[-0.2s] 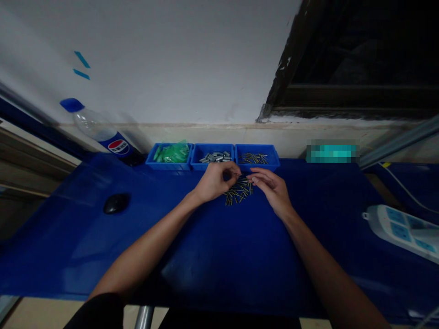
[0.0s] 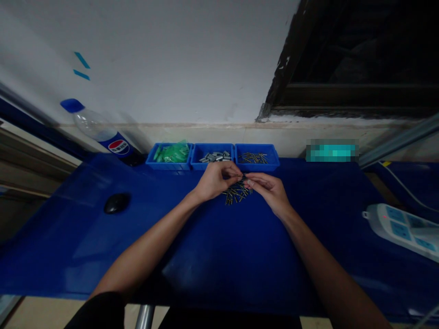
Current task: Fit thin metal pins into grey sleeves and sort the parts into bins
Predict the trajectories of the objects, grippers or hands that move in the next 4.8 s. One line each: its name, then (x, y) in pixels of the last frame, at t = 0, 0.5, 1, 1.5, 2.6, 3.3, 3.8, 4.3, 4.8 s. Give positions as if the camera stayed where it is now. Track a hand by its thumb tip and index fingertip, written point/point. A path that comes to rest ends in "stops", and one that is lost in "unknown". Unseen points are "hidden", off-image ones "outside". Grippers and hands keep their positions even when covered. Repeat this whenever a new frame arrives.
left hand: (242, 179)/(241, 178) (244, 184)/(244, 183) (242, 184)/(244, 185) (233, 183)/(236, 181) (227, 180)/(227, 177) (229, 177)/(242, 171) (243, 178)/(245, 174) (224, 181)/(229, 176) (214, 190)/(225, 190)
right hand: (247, 182)/(246, 177) (247, 182)/(246, 177) (248, 181)/(247, 176) (255, 173)/(255, 162) (255, 175)/(256, 158) (254, 177)/(253, 169) (248, 181)/(248, 177) (253, 176)/(255, 162) (253, 177)/(253, 167)

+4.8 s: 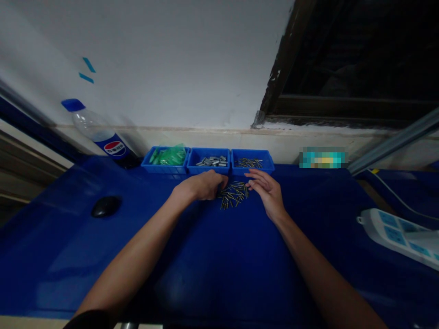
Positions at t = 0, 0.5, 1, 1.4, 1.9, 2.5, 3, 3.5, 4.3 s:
thin metal pin: hidden (227, 185) (236, 184) (239, 184) hidden hidden hidden hidden hidden
left hand: (209, 194)/(221, 194) (213, 189)/(228, 185) (230, 182)/(246, 166) (230, 188)/(238, 178) (217, 189)/(224, 189) (230, 181)/(236, 181) (236, 187)/(239, 183) (217, 188)/(228, 185) (219, 185)/(227, 187)
right hand: (249, 181)/(249, 171) (250, 181)/(249, 172) (241, 188)/(240, 178) (244, 185)/(241, 180) (249, 181)/(249, 169) (247, 183)/(244, 177) (242, 187)/(240, 184) (250, 180)/(251, 165) (250, 181)/(248, 171)

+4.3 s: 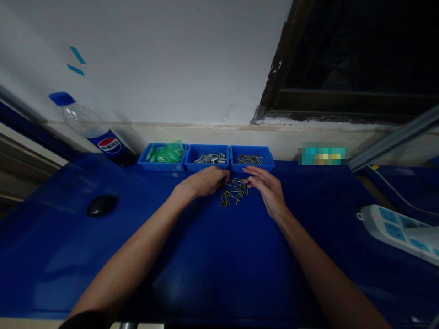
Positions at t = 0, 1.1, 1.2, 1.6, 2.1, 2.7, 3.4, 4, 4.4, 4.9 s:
thin metal pin: hidden (239, 178) (242, 166) hidden hidden hidden hidden hidden hidden hidden
left hand: (218, 183)/(226, 185) (226, 185)/(234, 179) (222, 186)/(231, 180) (219, 184)/(224, 186) (222, 181)/(228, 185) (232, 173)/(242, 174) (227, 181)/(233, 178) (221, 184)/(227, 186) (219, 181)/(225, 184) (223, 178)/(228, 181)
right hand: (249, 178)/(247, 168) (247, 180)/(244, 176) (250, 178)/(248, 170) (250, 177)/(248, 167) (249, 177)/(247, 169) (246, 179)/(244, 172) (250, 176)/(249, 171) (253, 174)/(252, 166) (252, 175)/(251, 168) (249, 177)/(246, 172)

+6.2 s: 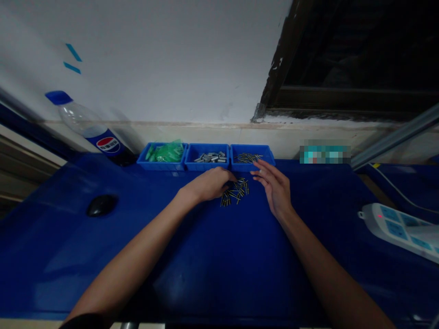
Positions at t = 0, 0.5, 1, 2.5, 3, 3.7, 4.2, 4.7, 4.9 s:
left hand: (226, 186)/(237, 184) (225, 181)/(232, 185) (228, 177)/(235, 179) (223, 191)/(232, 186) (222, 188)/(230, 188) (231, 177)/(238, 175) (237, 182)/(239, 177) (221, 188)/(226, 185) (216, 198)/(221, 191)
right hand: (260, 170)/(258, 162) (257, 171)/(254, 165) (257, 172)/(254, 166) (259, 172)/(257, 162) (257, 172)/(255, 166) (251, 176)/(248, 171) (243, 182)/(242, 178) (256, 173)/(255, 164) (255, 173)/(253, 167)

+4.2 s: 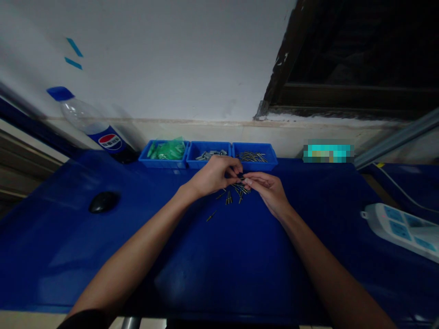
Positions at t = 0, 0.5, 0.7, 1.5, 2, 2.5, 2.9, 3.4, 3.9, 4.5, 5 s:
thin metal pin: hidden hidden hidden hidden hidden hidden hidden hidden hidden (222, 189) (234, 178)
left hand: (239, 181)/(241, 176) (223, 186)/(227, 184) (218, 196)/(222, 189) (228, 178)/(237, 181) (236, 179)/(237, 181) (220, 192)/(225, 186) (213, 189)/(225, 187) (231, 177)/(241, 178) (235, 177)/(238, 179) (215, 187)/(222, 186) (227, 181)/(231, 181)
right hand: (245, 181)/(244, 176) (259, 171)/(257, 163) (257, 172)/(256, 165) (253, 174)/(249, 170) (245, 182)/(245, 177) (254, 173)/(259, 159) (254, 174)/(255, 164) (249, 176)/(248, 169) (245, 180)/(244, 176) (252, 175)/(253, 162) (252, 175)/(250, 167)

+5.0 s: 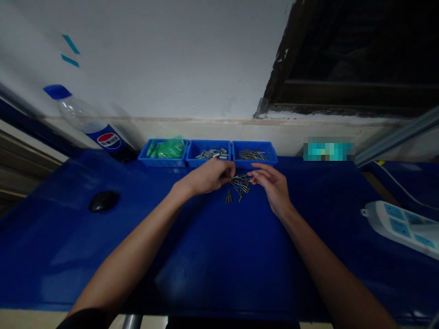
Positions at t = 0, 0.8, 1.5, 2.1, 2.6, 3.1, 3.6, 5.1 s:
thin metal pin: (235, 176) (243, 169) hidden hidden hidden hidden hidden hidden
left hand: (227, 179)/(231, 180) (227, 184)/(231, 178) (226, 180)/(225, 184) (227, 178)/(227, 182) (236, 173)/(238, 173) (229, 180)/(232, 176) (229, 179)/(229, 183) (241, 186)/(240, 186)

